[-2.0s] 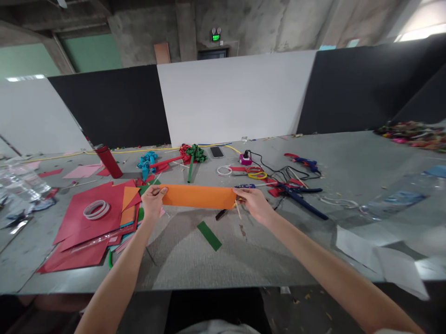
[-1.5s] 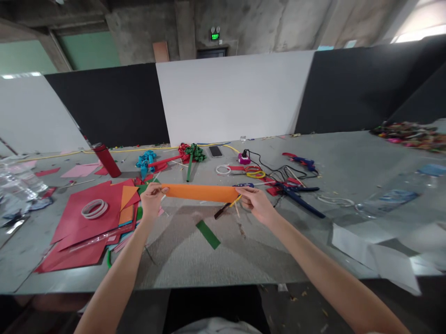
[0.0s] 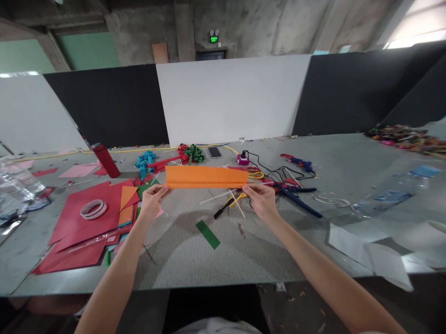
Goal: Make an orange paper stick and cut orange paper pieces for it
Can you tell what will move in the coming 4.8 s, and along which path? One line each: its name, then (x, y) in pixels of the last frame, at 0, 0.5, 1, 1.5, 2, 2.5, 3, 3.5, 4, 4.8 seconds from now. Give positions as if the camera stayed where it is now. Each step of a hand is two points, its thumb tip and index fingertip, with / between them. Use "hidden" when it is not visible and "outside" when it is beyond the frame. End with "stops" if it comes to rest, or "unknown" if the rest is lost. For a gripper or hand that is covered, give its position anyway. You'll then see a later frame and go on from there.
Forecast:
orange paper strip: (206, 177) (209, 191) (212, 196) (211, 202) (212, 204) (210, 213) (212, 204) (208, 193) (204, 192) (204, 192)
left hand: (167, 187)/(165, 187) (171, 191)/(170, 191) (171, 195)/(171, 194) (174, 198)/(177, 198) (176, 202)/(178, 204) (175, 196)/(174, 202) (176, 195)/(172, 196) (173, 190)/(169, 189) stops
right hand: (243, 188)/(244, 186) (248, 196)/(248, 198) (249, 200)/(249, 200) (249, 206)/(247, 207) (249, 208)/(248, 208) (250, 215)/(249, 217) (252, 200)/(252, 200) (248, 189)/(246, 190) (241, 189)/(239, 189) (239, 190)/(238, 191)

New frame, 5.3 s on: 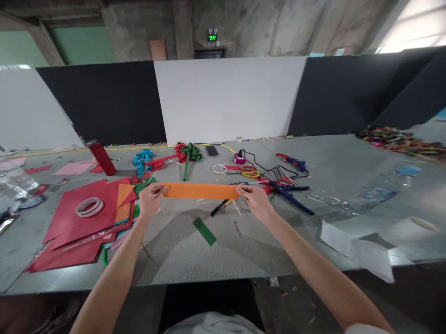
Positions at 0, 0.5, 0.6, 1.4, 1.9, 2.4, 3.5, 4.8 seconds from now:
right hand: (235, 188)/(234, 189) (235, 190)/(235, 191) (235, 190)/(234, 191) (239, 188)/(239, 188) (240, 187)/(242, 188) stops

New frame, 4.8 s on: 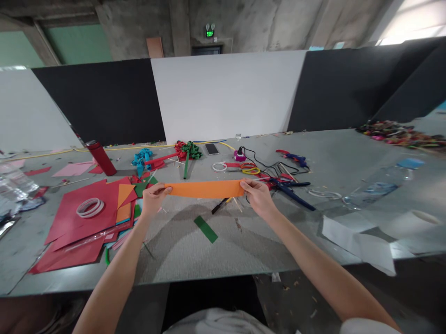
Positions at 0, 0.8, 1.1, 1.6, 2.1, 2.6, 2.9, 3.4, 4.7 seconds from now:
orange paper strip: (205, 189) (201, 191) (202, 191) (205, 190) (201, 187) (201, 187) (202, 186) (204, 180) (204, 181)

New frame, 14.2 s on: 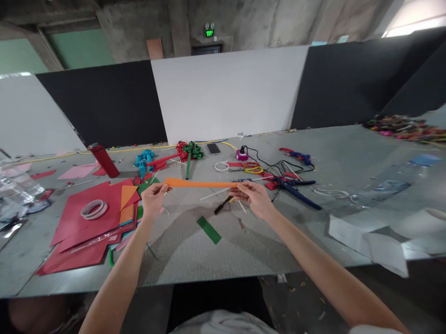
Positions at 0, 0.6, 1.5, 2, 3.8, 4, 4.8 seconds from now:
left hand: (169, 185)/(167, 186) (168, 185)/(168, 186) (166, 184)/(163, 188) (167, 185)/(164, 190) (172, 185)/(173, 190) (173, 186)/(174, 191) (175, 188)/(174, 193)
right hand: (238, 184)/(238, 186) (243, 186)/(246, 188) (238, 186)/(238, 185) (237, 187)/(235, 187) (248, 180)/(248, 181) (247, 180)/(247, 182) (245, 181)/(245, 183)

